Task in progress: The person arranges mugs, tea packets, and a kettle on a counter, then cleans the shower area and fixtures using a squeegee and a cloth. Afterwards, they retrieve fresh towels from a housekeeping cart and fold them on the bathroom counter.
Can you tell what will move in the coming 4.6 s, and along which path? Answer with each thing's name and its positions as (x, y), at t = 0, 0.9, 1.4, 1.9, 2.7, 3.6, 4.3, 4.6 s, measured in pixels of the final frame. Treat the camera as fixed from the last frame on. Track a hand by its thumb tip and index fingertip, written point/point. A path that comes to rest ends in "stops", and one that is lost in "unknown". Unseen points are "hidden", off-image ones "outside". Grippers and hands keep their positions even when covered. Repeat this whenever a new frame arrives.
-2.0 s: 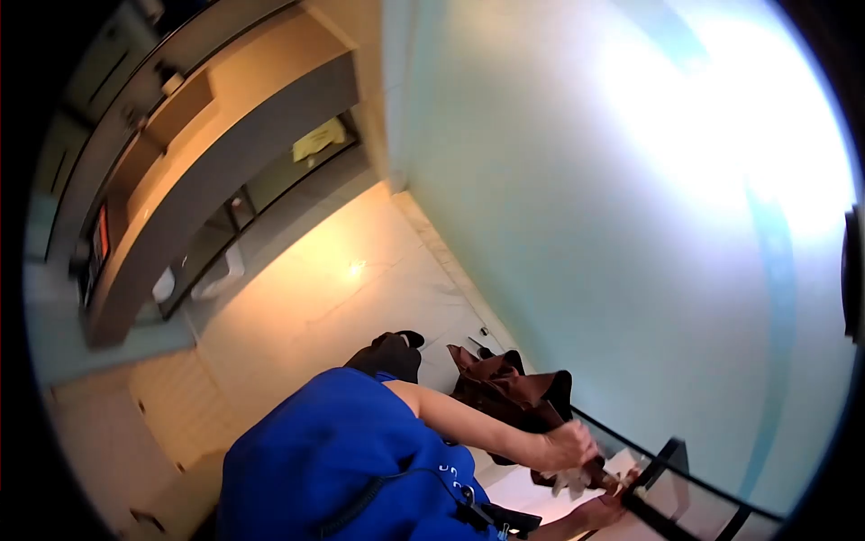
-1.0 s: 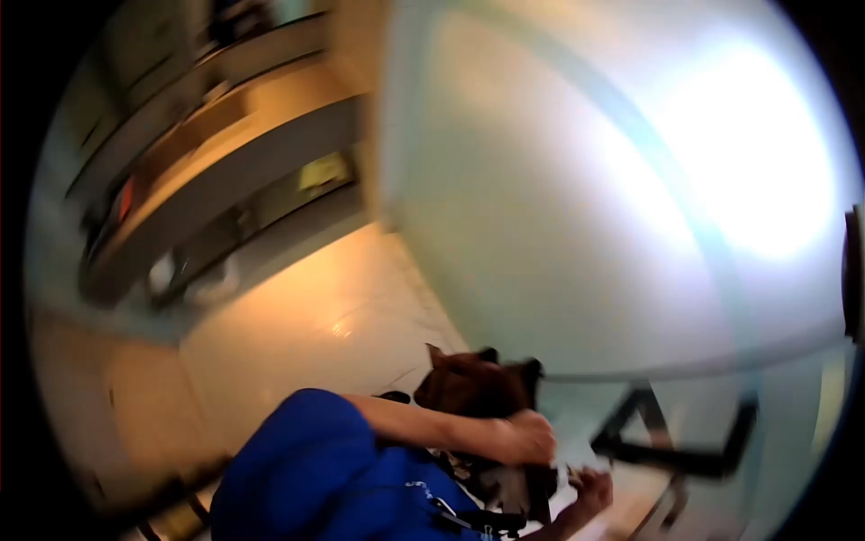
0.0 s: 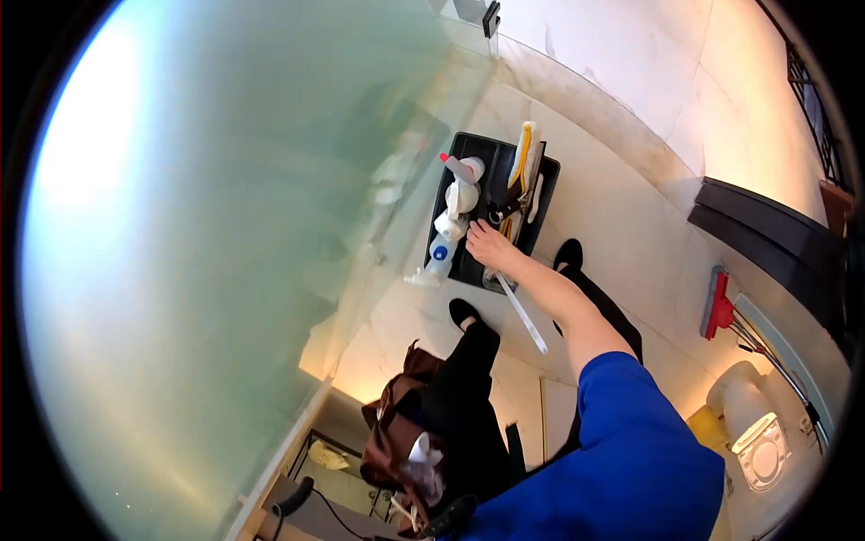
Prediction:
brown hanging organizer bag: (406, 436) outside (247, 397) (548, 22) (657, 105) (771, 166) hidden hidden
cleaning caddy with bottles: (492, 214) (764, 215) (599, 458) (714, 226) (720, 274) hidden hidden hidden
left hand: (460, 462)/(441, 455) outside (228, 376)/(252, 403) (527, 48)/(528, 46) (659, 130)/(660, 127) (795, 212)/(792, 205) unknown
right hand: (480, 253)/(478, 245) (777, 342)/(804, 262) outside (738, 238)/(748, 234) (729, 300)/(743, 297) unknown

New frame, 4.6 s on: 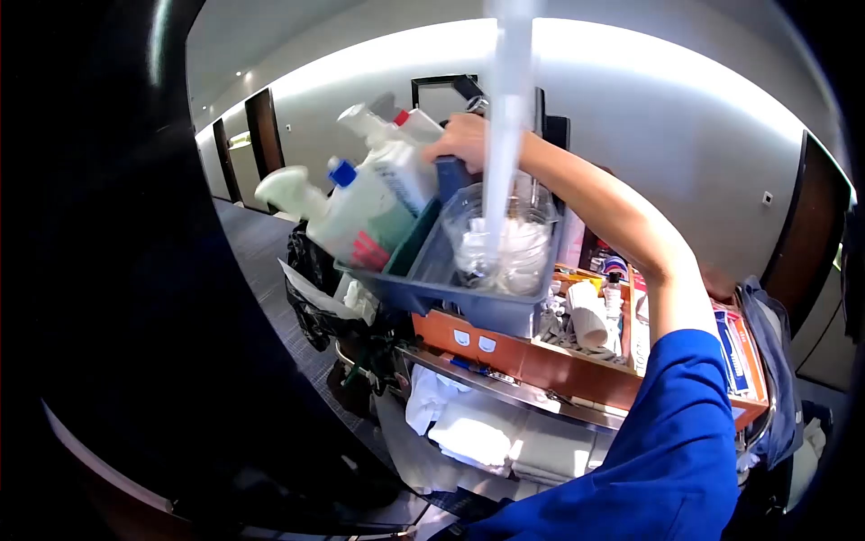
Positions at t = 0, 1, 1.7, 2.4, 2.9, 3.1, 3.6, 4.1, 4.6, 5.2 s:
brown hanging organizer bag: hidden outside outside (487, 490) (496, 463) (493, 458) (495, 465) (494, 465) (499, 472) (499, 472)
cleaning caddy with bottles: (446, 243) (478, 253) (483, 256) stops
white hand towel: hidden hidden hidden hidden hidden hidden hidden (547, 446) (583, 487) (570, 487)
white hand towel: hidden hidden hidden hidden hidden hidden hidden (541, 460) outside outside
left hand: (435, 506)/(432, 504) outside outside (464, 473)/(466, 471) (482, 436)/(487, 434) (474, 433)/(480, 431) (470, 428)/(483, 428) (472, 431)/(485, 427) (565, 480)/(572, 460) (569, 539)/(551, 496)
right hand: (454, 164)/(433, 156) (561, 182)/(539, 163) (511, 531)/(491, 525) (522, 449)/(523, 445) (539, 398)/(545, 382) (532, 395)/(538, 380) (568, 474)/(564, 445) (564, 468)/(571, 449) outside/(610, 512) (612, 467)/(619, 459)

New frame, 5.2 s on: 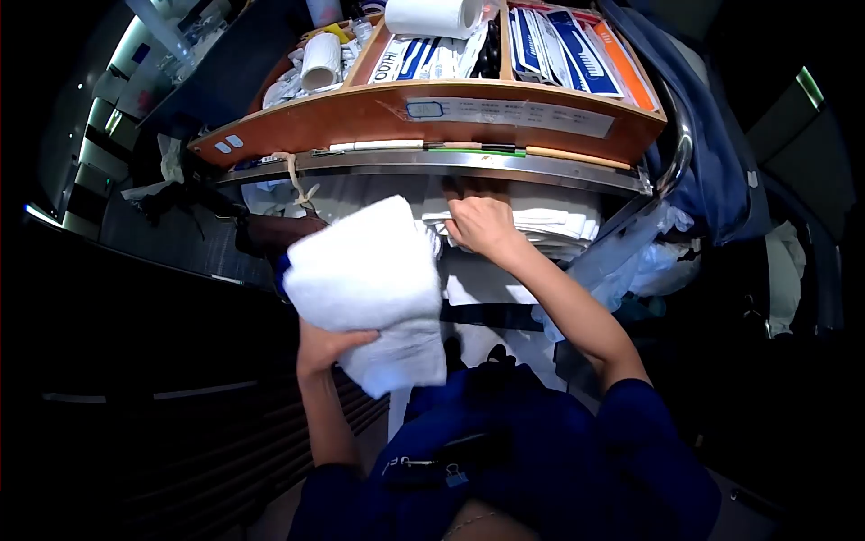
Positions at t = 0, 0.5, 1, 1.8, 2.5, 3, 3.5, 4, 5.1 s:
white hand towel: (362, 270) (467, 330) (536, 375) (552, 228) (572, 234) (567, 328) (580, 498) outside outside
white hand towel: (399, 358) (455, 373) (491, 396) (533, 274) (541, 277) (537, 358) (609, 499) outside hidden
white bath mat: (534, 216) (523, 214) (485, 258) (458, 223) (451, 222) (495, 257) (532, 491) outside outside
large white bath towel: hidden hidden (699, 86) (699, 86) (720, 83) (826, 386) outside outside outside
left hand: (375, 338)/(349, 285) (417, 352)/(419, 334) (476, 373)/(490, 358) (528, 281)/(524, 254) (534, 276)/(537, 253) (523, 356)/(529, 336) (559, 514)/(576, 499) outside unknown
right hand: (449, 224)/(459, 211) (457, 193)/(465, 191) (644, 268)/(634, 272) (728, 216)/(733, 177) (746, 161)/(749, 151) unknown

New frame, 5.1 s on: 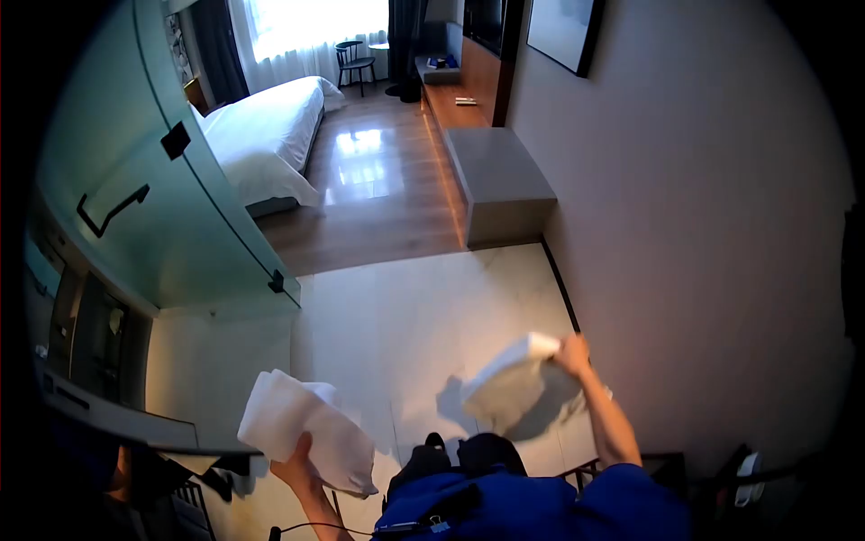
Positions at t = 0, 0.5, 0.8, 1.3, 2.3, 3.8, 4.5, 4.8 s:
white hand towel: (288, 417) (325, 301) (323, 284) (238, 302) (150, 344) hidden hidden hidden
white hand towel: (257, 408) (342, 310) (344, 286) (264, 288) (160, 349) hidden hidden hidden
white bath mat: (345, 453) (369, 228) (345, 206) (170, 267) (98, 330) (75, 438) hidden hidden
large white bath towel: (516, 385) (507, 142) (488, 148) (488, 148) hidden hidden hidden hidden
left hand: (306, 437)/(282, 425) (347, 223)/(328, 229) (322, 205)/(306, 214) (199, 255)/(188, 262) (93, 334)/(95, 335) (82, 444)/(85, 447) unknown
right hand: (547, 358)/(556, 351) (479, 166)/(478, 156) (352, 185)/(338, 191) (227, 251)/(225, 247) (94, 306)/(94, 309) unknown

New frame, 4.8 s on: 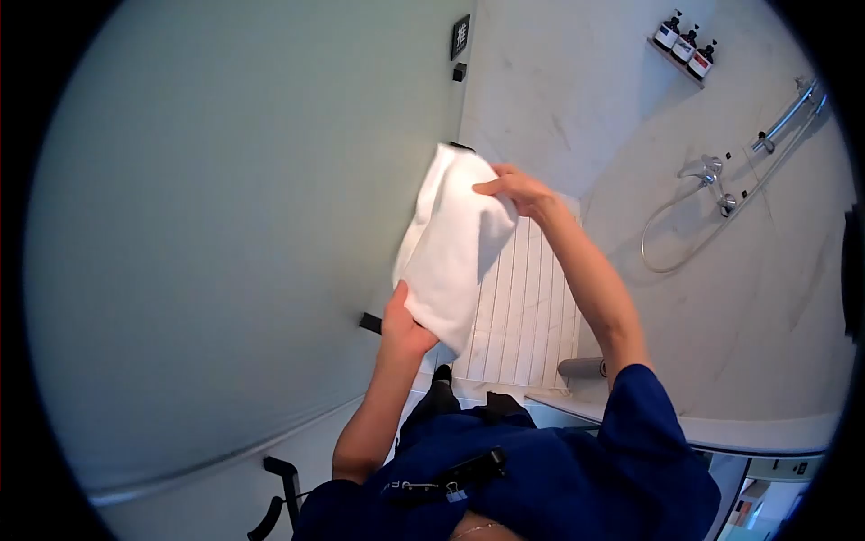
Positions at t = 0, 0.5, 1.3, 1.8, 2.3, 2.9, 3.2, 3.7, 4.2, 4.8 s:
left hand: (405, 280)/(429, 269) (416, 307)/(399, 276) (518, 389)/(528, 363) outside outside unknown
right hand: (474, 189)/(470, 179) (441, 187)/(444, 182) outside outside outside unknown

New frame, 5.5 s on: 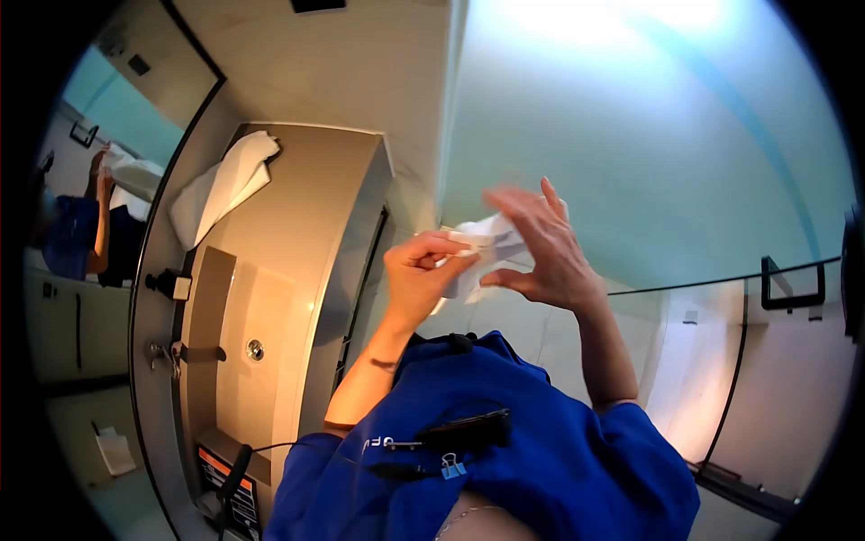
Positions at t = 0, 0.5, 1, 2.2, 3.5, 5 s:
white hand towel: (480, 254) (519, 230) (546, 214) (284, 181) (242, 207) (231, 188)

